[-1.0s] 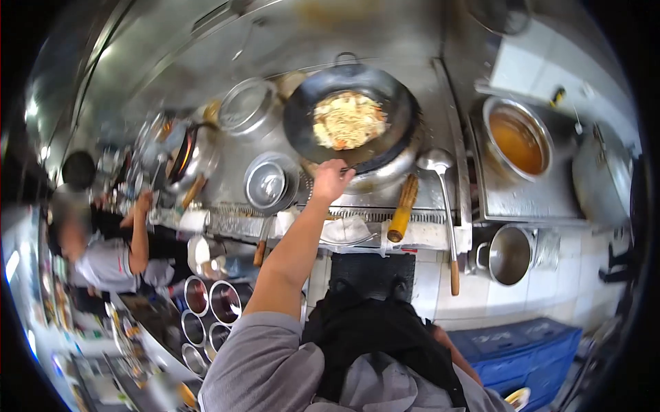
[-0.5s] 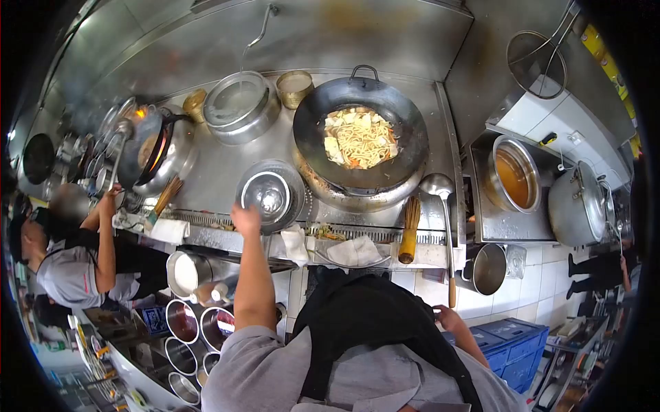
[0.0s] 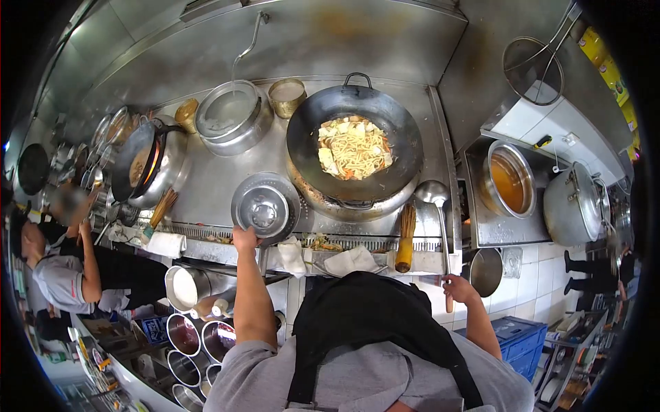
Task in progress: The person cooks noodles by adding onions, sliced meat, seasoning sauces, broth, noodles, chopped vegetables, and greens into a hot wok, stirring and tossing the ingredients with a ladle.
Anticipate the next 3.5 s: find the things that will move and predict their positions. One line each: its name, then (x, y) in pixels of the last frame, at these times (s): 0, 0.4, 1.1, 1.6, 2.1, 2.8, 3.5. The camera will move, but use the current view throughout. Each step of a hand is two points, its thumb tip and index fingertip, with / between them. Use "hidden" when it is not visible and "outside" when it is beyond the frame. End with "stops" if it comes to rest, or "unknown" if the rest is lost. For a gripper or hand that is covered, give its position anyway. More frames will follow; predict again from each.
small stainless steel bowl: (263, 212) (246, 248) outside outside outside stops
left hand: (253, 228)/(246, 227) (244, 276)/(236, 272) outside outside outside outside outside
right hand: (443, 285)/(443, 282) (403, 282)/(396, 279) (332, 357)/(328, 357) outside outside outside outside

